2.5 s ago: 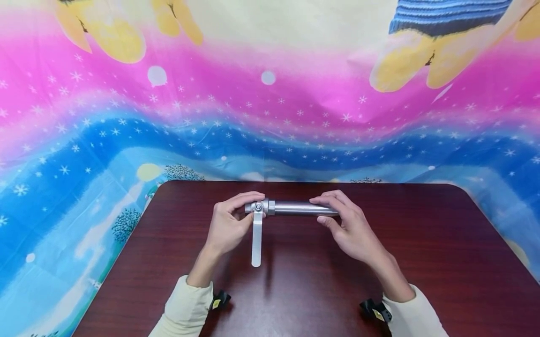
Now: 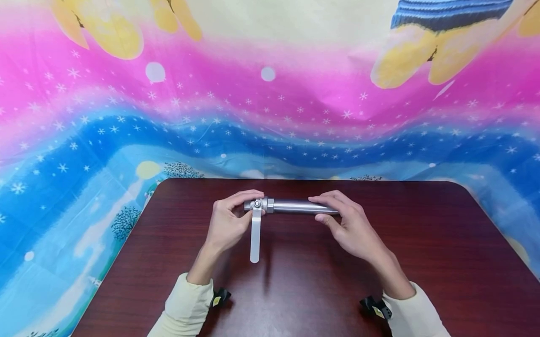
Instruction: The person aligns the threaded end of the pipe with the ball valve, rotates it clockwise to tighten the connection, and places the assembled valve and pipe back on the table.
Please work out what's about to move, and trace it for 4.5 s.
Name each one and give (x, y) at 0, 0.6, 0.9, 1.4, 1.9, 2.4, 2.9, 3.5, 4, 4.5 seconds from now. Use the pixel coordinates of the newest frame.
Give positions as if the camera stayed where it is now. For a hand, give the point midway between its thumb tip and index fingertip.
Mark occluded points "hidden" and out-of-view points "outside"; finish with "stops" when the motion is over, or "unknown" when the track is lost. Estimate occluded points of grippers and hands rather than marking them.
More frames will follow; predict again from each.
metal ball valve with lever handle: (258, 208) (258, 212) (258, 215) (261, 220) (263, 227) (263, 233) (263, 236) stops
threaded steel pipe: (306, 207) (306, 212) (305, 215) (305, 221) (304, 226) (303, 233) (302, 236) stops
left hand: (265, 204) (262, 207) (261, 211) (265, 216) (265, 224) (264, 229) (265, 232) (262, 230) (242, 223) (230, 225)
right hand: (316, 209) (316, 214) (314, 218) (313, 223) (312, 229) (312, 234) (311, 236) (324, 233) (361, 227) (384, 236)

